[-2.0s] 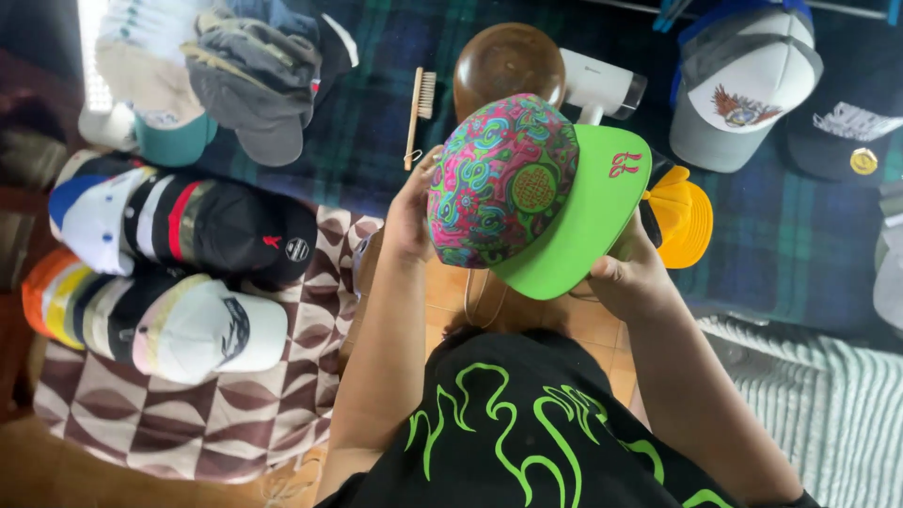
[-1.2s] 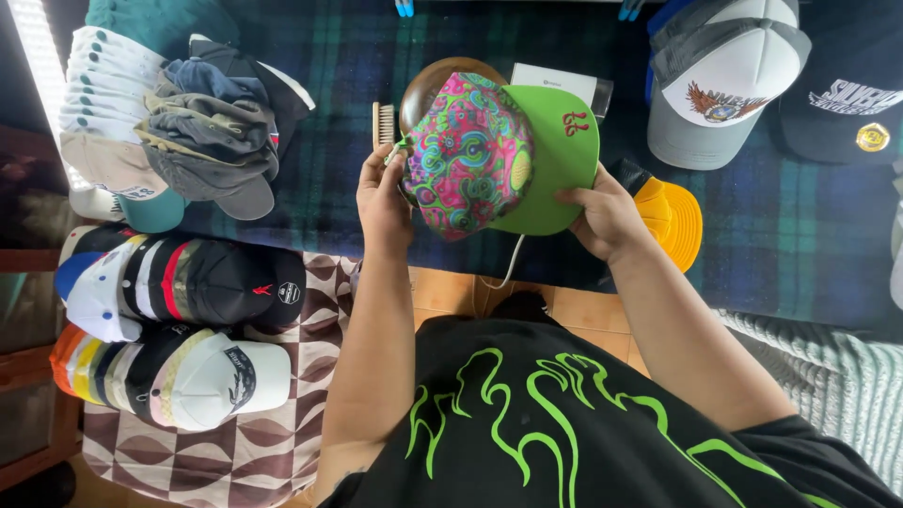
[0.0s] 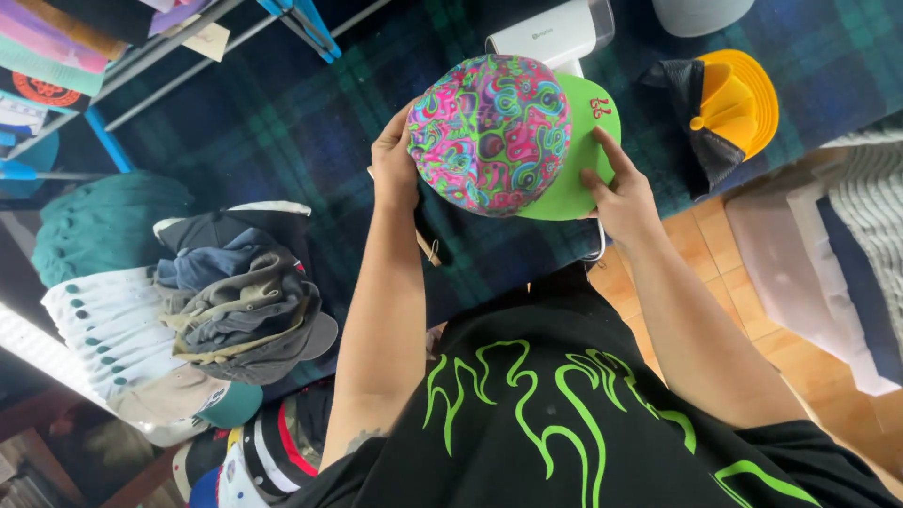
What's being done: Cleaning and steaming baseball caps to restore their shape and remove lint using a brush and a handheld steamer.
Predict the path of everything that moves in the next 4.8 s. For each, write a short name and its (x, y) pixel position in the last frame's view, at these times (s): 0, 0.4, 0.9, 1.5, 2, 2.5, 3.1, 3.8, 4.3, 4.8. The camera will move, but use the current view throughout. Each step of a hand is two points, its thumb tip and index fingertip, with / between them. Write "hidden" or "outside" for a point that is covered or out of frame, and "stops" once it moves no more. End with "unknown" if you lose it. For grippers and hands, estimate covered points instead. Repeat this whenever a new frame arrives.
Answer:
colorful patterned cap with green brim: (511, 140) (505, 146) (504, 146) (491, 149) (489, 146) (486, 143) (494, 150) stops
left hand: (418, 113)/(424, 100) (420, 108)/(432, 95) (398, 171)/(395, 149) (408, 141)/(410, 117) (400, 108)/(419, 84) (410, 105)/(424, 82) (440, 69)/(456, 65) (429, 195)/(426, 176) (474, 231)/(474, 229) (478, 233)/(476, 231)
right hand: (587, 171)/(595, 129) (569, 184)/(582, 143) (544, 268)/(542, 221) (563, 144)/(560, 122) (539, 88)/(533, 54) (520, 69)/(505, 61) (485, 63)/(492, 69) (559, 116)/(546, 110) (544, 183)/(549, 168) (551, 194)/(555, 181)

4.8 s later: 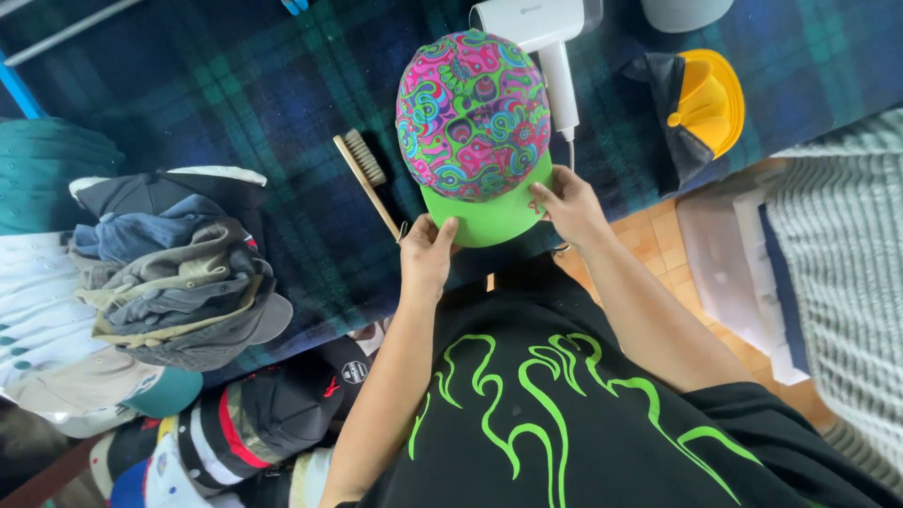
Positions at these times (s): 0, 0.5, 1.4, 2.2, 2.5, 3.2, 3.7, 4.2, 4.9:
colorful patterned cap with green brim: (474, 134) (467, 141) (515, 142) (468, 144) (479, 140) (488, 146) stops
wooden brush: (368, 181) (398, 187) (648, 220) (685, 176) (592, 340) (533, 326) (516, 355) (536, 299) (556, 255)
left hand: (453, 219)/(451, 217) (406, 221)/(367, 216) (497, 263)/(481, 248) (445, 232)/(446, 226) (452, 225)/(461, 220) (452, 223)/(462, 213) (454, 225)/(463, 212) (430, 241)/(466, 225) (420, 248)/(464, 224)
right hand: (531, 183)/(535, 171) (565, 190)/(558, 181) (616, 208)/(588, 189) (613, 163)/(615, 116) (554, 283)/(538, 265) (547, 266)/(543, 259) (548, 286)/(535, 278) (557, 260)/(544, 237) (581, 225)/(585, 185)

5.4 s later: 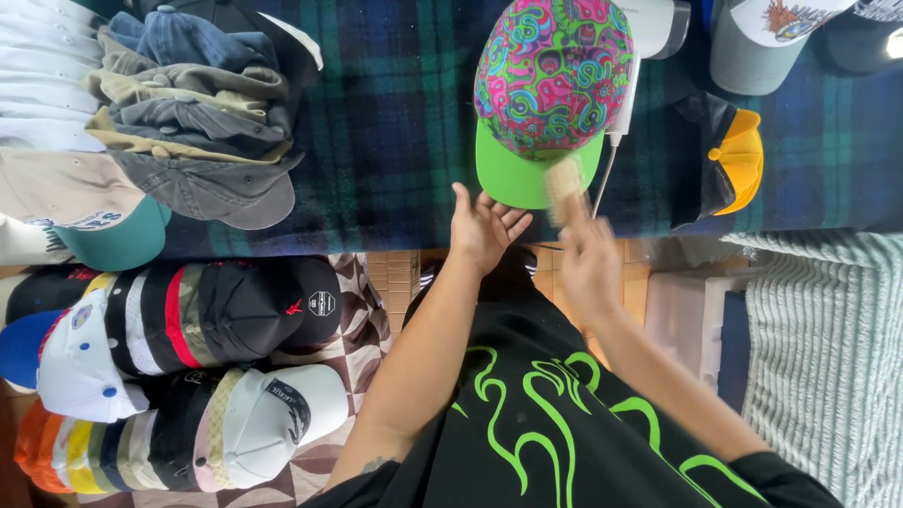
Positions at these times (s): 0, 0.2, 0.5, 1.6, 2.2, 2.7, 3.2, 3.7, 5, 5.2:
colorful patterned cap with green brim: (550, 99) (551, 97) (550, 95) (549, 95) (547, 96) (539, 98) (536, 115) (545, 104) (611, 62) (619, 60)
wooden brush: (571, 205) (546, 185) (496, 149) (602, 183) (574, 61) (481, 96) outside outside outside outside
left hand: (453, 183)/(506, 176) (451, 183)/(506, 175) (451, 187)/(502, 178) (463, 173)/(503, 175) (491, 162)/(496, 157) (488, 169)/(490, 164) (487, 174)/(488, 167) (488, 181)/(486, 179) (611, 24)/outside (575, 26)/outside
right hand: (567, 228)/(576, 201) (543, 214)/(534, 188) (507, 183)/(484, 152) (597, 204)/(613, 168) (608, 95)/(592, 84) (534, 84)/(512, 90) (460, 57)/(453, 50) outside outside outside

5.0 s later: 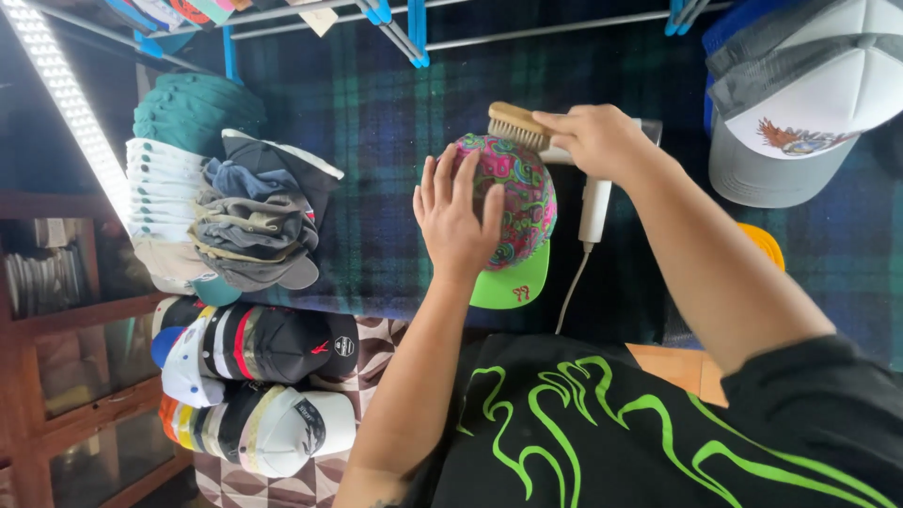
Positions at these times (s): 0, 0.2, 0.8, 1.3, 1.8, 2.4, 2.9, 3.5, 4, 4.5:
colorful patterned cap with green brim: (502, 217) (502, 220) (491, 224) (493, 224) (498, 222) (490, 221) (486, 231) (483, 232) (496, 212) (494, 219)
wooden brush: (538, 130) (511, 120) (503, 128) (562, 151) (570, 242) (537, 315) (553, 283) (459, 335) (530, 353) (578, 249)
left hand: (498, 188)/(475, 155) (453, 197)/(448, 170) (378, 227)/(413, 199) (383, 228)/(412, 203) (453, 217)/(424, 188) (453, 220)/(426, 182) (454, 222)/(431, 171) (450, 225)/(430, 171) (458, 276)/(460, 267) (459, 282)/(459, 274)
right hand: (556, 138)/(540, 117) (547, 139)/(522, 125) (534, 166)/(485, 145) (581, 163)/(576, 138) (573, 260)/(581, 231) (534, 332)/(548, 303) (541, 310)/(556, 288) (461, 355)/(464, 329) (522, 371)/(537, 348) (564, 268)/(589, 246)

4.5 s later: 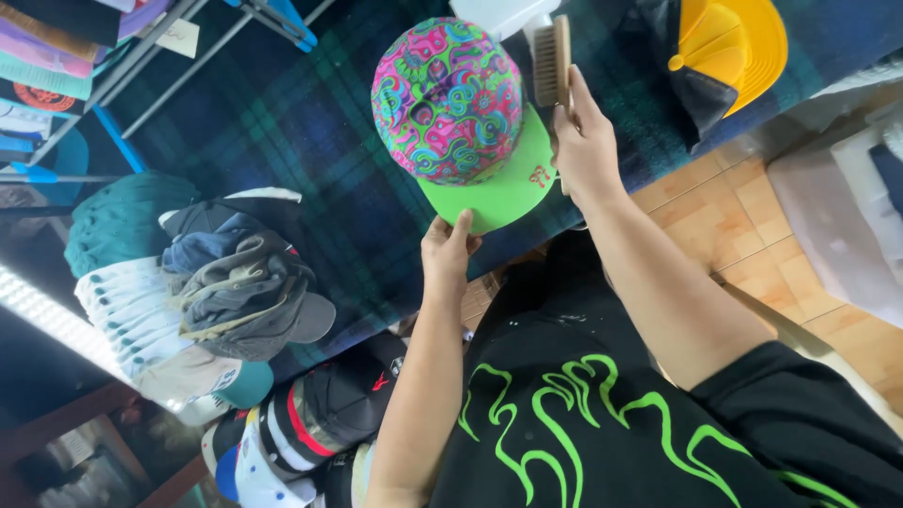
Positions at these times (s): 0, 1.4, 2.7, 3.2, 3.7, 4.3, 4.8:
wooden brush: (559, 85) (444, 54) (467, 225) (554, 162) (565, 238) (403, 262) (388, 236)
left hand: (465, 211)/(460, 209) (463, 213)/(463, 210) (437, 221)/(468, 205) (454, 212)/(470, 208) (479, 256)/(486, 247) (418, 257)/(403, 255) (407, 241)/(378, 241)
right hand: (557, 115)/(567, 72) (486, 77)/(450, 50) (501, 236)/(468, 223) (567, 193)/(558, 160) (572, 256)/(576, 217) (494, 246)/(478, 227) (582, 110)/(585, 74)

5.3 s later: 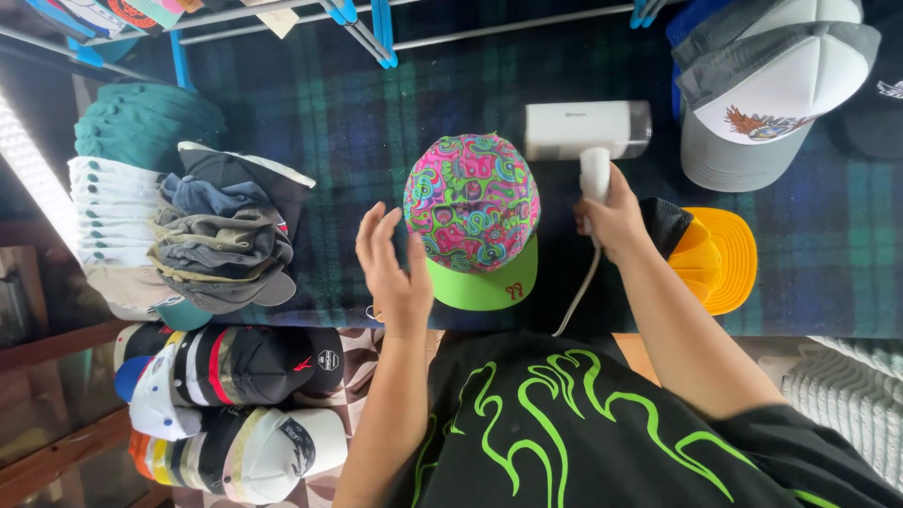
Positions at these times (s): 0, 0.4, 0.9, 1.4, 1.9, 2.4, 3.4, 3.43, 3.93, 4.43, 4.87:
colorful patterned cap with green brim: (473, 219) (479, 216) (481, 216) (478, 219) (479, 217) (482, 219) (476, 218) (476, 219) (483, 219) (494, 207) (510, 201)
white handheld steamer: (588, 135) (610, 174) (617, 168) (610, 157) (603, 151) (583, 103) (487, 65) (494, 65) (439, 77) (415, 101) (396, 197)
left hand: (413, 236)/(400, 214) (494, 203)/(477, 164) (503, 211)/(480, 164) (505, 210)/(478, 164) (504, 210)/(478, 163) (504, 212)/(476, 172) (470, 249)/(395, 226) (469, 250)/(395, 226) (475, 269)/(407, 238) (492, 281)/(427, 251) (489, 304)/(444, 264)
right hand: (575, 205)/(598, 161) (610, 253)/(641, 198) (614, 248)/(638, 195) (614, 236)/(639, 178) (622, 231)/(641, 167) (635, 175)/(629, 109) (577, 73)/(534, 38) (584, 68)/(543, 28) (517, 54)/(471, 24) outside (407, 175)/(396, 167)

